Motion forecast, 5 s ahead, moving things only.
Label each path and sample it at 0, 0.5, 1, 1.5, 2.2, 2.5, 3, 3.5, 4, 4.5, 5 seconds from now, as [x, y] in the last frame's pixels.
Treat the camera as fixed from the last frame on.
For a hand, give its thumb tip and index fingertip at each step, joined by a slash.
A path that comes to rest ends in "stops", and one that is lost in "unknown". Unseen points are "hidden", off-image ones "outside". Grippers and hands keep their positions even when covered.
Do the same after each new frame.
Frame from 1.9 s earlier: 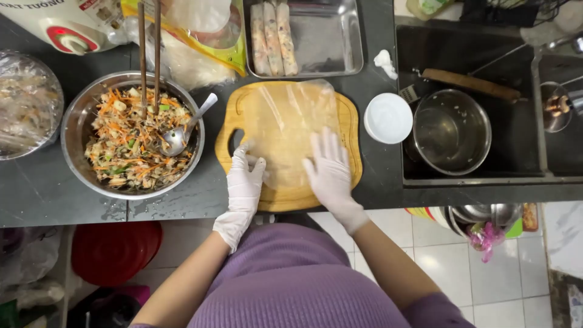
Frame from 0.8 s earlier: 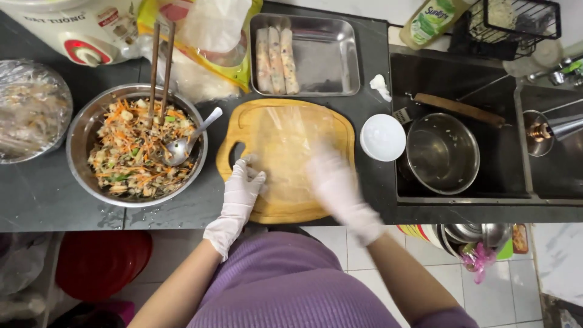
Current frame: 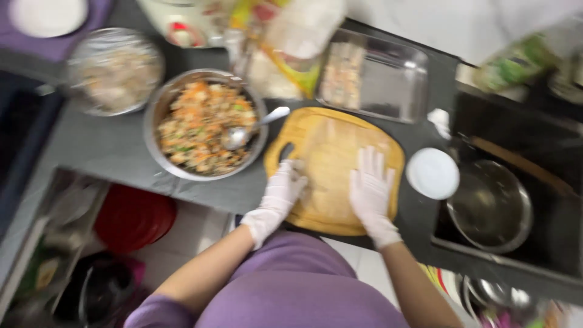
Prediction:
metal spoon: [250, 130] [235, 131] [231, 142] [218, 148] [240, 130] [212, 152] [240, 123] [215, 156] [241, 126] [233, 143] [246, 134]
left hand: [304, 178]/[298, 170] [232, 187]/[231, 190] [192, 176]/[196, 180] [190, 174]/[194, 178] [190, 172]/[193, 177] stops
right hand: [354, 175]/[362, 151] [236, 110]/[245, 130] [238, 139]/[227, 140] [224, 167]/[215, 164] [238, 133]/[238, 132] [215, 164]/[213, 162] [240, 131]/[241, 130] [221, 171]/[211, 167] [242, 123]/[240, 127] [238, 150]/[229, 146] [255, 123]/[246, 129]

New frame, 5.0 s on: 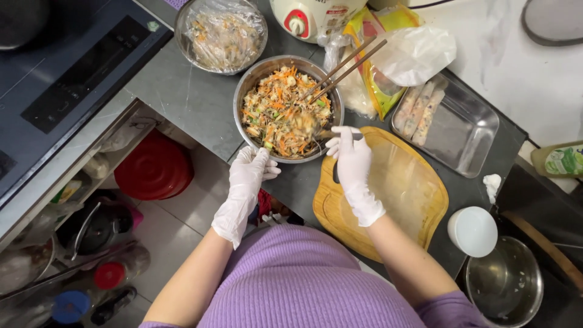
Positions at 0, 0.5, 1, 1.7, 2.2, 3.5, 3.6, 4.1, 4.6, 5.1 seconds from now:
metal spoon: [326, 134] [314, 133] [321, 131] [307, 145] [329, 125] [333, 128] [333, 125] [363, 119] [426, 216] [436, 239]
portion of carrot and meat filling: hidden hidden hidden hidden hidden [311, 120] [311, 118] [342, 111] [409, 214] [413, 231]
left hand: [265, 149]/[265, 155] [264, 149]/[265, 155] [264, 148]/[265, 154] [264, 149]/[264, 156] [265, 148]/[265, 154] [266, 149]/[266, 156] [266, 149]/[267, 156] [257, 145]/[267, 163] [366, 202]/[374, 182] [381, 229]/[391, 216]
right hand: [346, 128]/[334, 130] [324, 144]/[318, 137] [325, 135]/[322, 134] [314, 157]/[309, 154] [344, 119]/[336, 123] [360, 126]/[349, 123] [360, 125]/[350, 121] [399, 126]/[385, 120] [456, 223]/[443, 220] [450, 255]/[445, 248]

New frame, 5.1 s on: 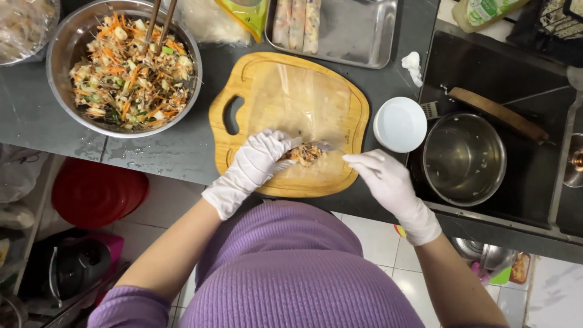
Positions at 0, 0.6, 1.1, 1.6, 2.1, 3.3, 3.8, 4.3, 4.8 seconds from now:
metal spoon: [333, 152] [339, 151] [327, 157] [348, 154] [360, 148] [206, 82] [192, 85] [214, 60] [298, 147]
portion of carrot and meat filling: [303, 154] [301, 156] [298, 154] [309, 153] [316, 152] [270, 155] [270, 155] [270, 155] [273, 150]
left hand: [291, 164]/[296, 146] [294, 164]/[298, 149] [290, 168]/[294, 142] [296, 159]/[300, 144] [314, 161]/[312, 145] [173, 124]/[170, 125] [120, 125]/[124, 128] [119, 116]/[116, 111] [254, 159]/[253, 144]
right hand: [353, 163]/[345, 158] [367, 158]/[358, 156] [356, 166]/[348, 163] [378, 161]/[368, 157] [396, 159]/[385, 153] [216, 72]/[205, 70] [187, 64]/[179, 79] [232, 38]/[219, 43] [298, 158]/[291, 152]

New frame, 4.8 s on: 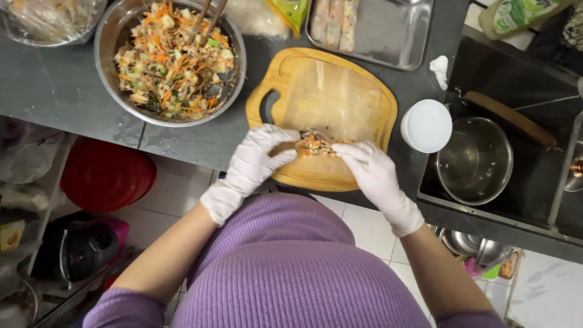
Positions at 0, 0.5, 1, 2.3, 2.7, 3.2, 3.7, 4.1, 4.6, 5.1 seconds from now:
metal spoon: [332, 143] [240, 72] [226, 87] stops
portion of carrot and meat filling: [314, 146] [341, 149] [332, 150] [330, 147] [350, 152] [362, 162] [343, 151] [339, 150] stops
left hand: [299, 154]/[298, 139] [290, 154]/[284, 149] [315, 163]/[328, 130] [322, 155]/[325, 144] [345, 138]/[344, 139] [337, 120]/[357, 137] [332, 148]/[322, 136] [327, 152]/[326, 136] [312, 178]/[312, 175] [309, 177]/[313, 175]
right hand: [342, 155]/[337, 149] [265, 78]/[269, 69] [332, 165]/[337, 137] [330, 153]/[334, 152] [362, 137]/[365, 133] [379, 136]/[366, 132] [365, 150]/[362, 156] [370, 161]/[374, 157] [356, 183]/[357, 180] [357, 179]/[358, 177]

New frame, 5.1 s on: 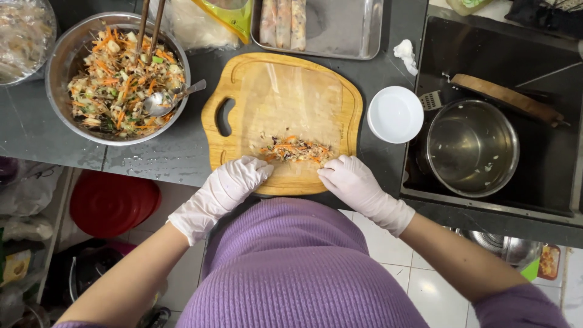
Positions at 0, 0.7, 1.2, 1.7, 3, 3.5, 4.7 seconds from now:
translucent rice paper wrapper: [291, 120] [293, 118] [296, 105] [294, 104] [287, 120] stops
portion of carrot and meat filling: [295, 150] [302, 151] [298, 138] [312, 133] hidden hidden hidden
left hand: [263, 179]/[268, 176] [273, 152]/[274, 151] [271, 130]/[274, 130] [298, 135]/[306, 121] [317, 161]/[325, 144] [310, 161]/[316, 149] [321, 164]/[320, 155]
right hand: [320, 176]/[322, 174] [334, 156]/[333, 153] [332, 137]/[334, 138] [334, 123]/[337, 120] [297, 93]/[298, 87] [316, 158]/[315, 145] [333, 164]/[338, 159]

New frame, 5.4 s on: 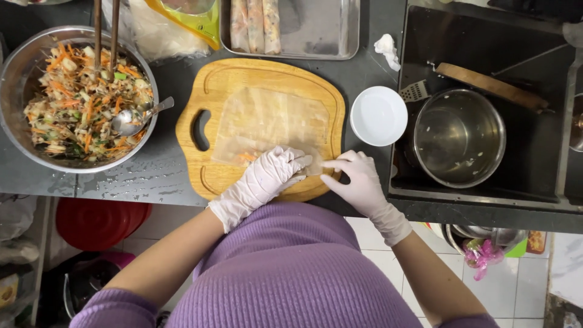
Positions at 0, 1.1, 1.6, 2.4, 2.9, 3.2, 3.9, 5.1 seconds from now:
translucent rice paper wrapper: [272, 130] [282, 136] [282, 139] [280, 140] [287, 138] stops
left hand: [304, 178]/[305, 167] [306, 181]/[313, 167] [280, 183]/[286, 166] [224, 171]/[231, 186] [251, 180]/[250, 171] [247, 178]/[254, 167] [252, 176]/[261, 167] [252, 169]/[265, 145]
right hand: [322, 178]/[322, 168] [320, 170]/[324, 172] [310, 180]/[309, 167] [257, 188]/[249, 172] [257, 180]/[252, 169] [259, 140]/[250, 136] [251, 117]/[264, 109] [317, 163]/[335, 163]

